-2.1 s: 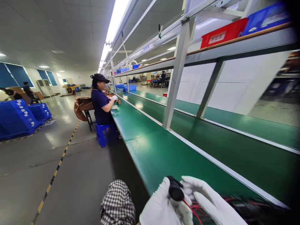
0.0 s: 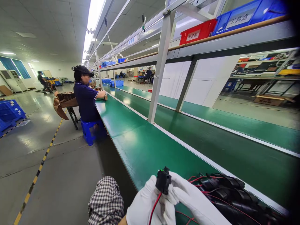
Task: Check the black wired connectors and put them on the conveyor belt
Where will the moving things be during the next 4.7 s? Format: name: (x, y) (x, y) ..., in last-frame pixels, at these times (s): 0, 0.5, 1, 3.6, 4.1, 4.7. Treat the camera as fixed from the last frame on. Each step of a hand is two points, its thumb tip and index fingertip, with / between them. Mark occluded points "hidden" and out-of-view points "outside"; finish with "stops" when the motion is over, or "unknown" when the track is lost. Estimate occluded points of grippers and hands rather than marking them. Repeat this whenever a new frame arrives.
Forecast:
black connector with red wire: (163, 181) (255, 111) (206, 138) (156, 119) stops
black connector with red wire: hidden hidden hidden (145, 171) (155, 191) (158, 200)
left hand: (152, 173)/(176, 201) (149, 166)/(150, 165) (151, 169)/(152, 167) (147, 177)/(149, 166) (155, 201)/(159, 184) (171, 218)/(163, 196)
right hand: (165, 183)/(157, 177) (241, 116)/(249, 117) (208, 142)/(212, 141) unknown

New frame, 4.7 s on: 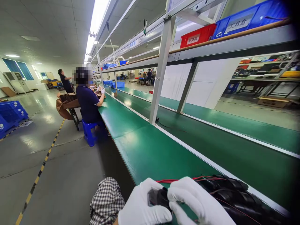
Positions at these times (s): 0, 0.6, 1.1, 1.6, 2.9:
black connector with red wire: (160, 199) (163, 188) (162, 181) (164, 186) (162, 180)
left hand: (174, 216)/(166, 196) (156, 181)/(166, 193) (152, 174)/(158, 197) (170, 202)/(169, 186) (152, 175)/(172, 196)
right hand: (171, 195)/(172, 203) (171, 202)/(163, 184) (167, 177)/(161, 183) (177, 205)/(168, 174) (164, 178)/(153, 175)

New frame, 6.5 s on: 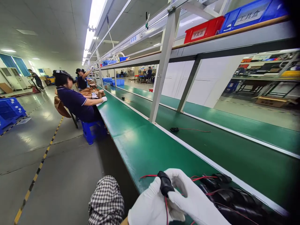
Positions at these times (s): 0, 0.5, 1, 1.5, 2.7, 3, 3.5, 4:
black connector with red wire: (165, 184) (166, 184) (172, 186) (178, 198) (183, 175) (289, 121) (240, 146) (164, 121)
left hand: (158, 176)/(178, 183) (157, 179)/(172, 183) (172, 196)/(175, 186) (179, 203)/(177, 183) (157, 175)/(167, 187) (156, 176)/(156, 173) (157, 180)/(157, 176) (158, 183)/(160, 183)
right hand: (171, 194)/(163, 180) (170, 192)/(163, 178) (179, 195)/(173, 174) (181, 207)/(171, 181) (182, 175)/(177, 167) (260, 128)/(265, 130) (232, 160)/(234, 157) (211, 171)/(222, 174)

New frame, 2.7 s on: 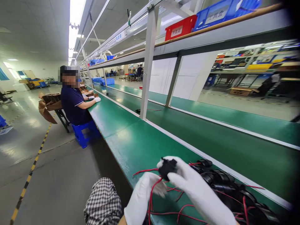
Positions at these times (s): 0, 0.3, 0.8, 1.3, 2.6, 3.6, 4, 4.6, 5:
black connector with red wire: (167, 169) (247, 109) (214, 135) (147, 118) stops
black connector with red wire: (205, 164) (205, 164) (205, 164) hidden (156, 189) (151, 188) (150, 187) (154, 184) (153, 186)
left hand: (147, 171)/(157, 181) (148, 172)/(148, 169) (149, 176)/(150, 171) (150, 179)/(152, 178) (163, 198)/(159, 182) unknown
right hand: (168, 168)/(165, 161) (230, 117)/(234, 118) (213, 147)/(214, 144) (197, 159)/(205, 161) (168, 190)/(166, 194) unknown

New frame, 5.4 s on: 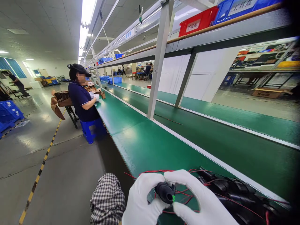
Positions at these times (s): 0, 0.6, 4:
black connector with red wire: (165, 192) (163, 186) (187, 129)
left hand: (170, 199)/(167, 180) (167, 195)/(159, 180) (167, 194)/(168, 177)
right hand: (177, 202)/(163, 180) (172, 181)/(162, 181) (178, 183)/(174, 176)

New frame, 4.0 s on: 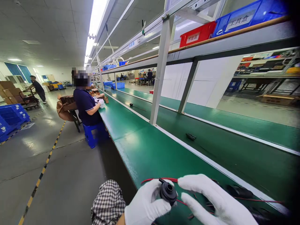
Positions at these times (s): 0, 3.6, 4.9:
left hand: (171, 204)/(172, 186) (160, 183)/(175, 200) (168, 189)/(179, 201)
right hand: (183, 193)/(178, 185) (164, 190)/(166, 196) (177, 183)/(167, 182)

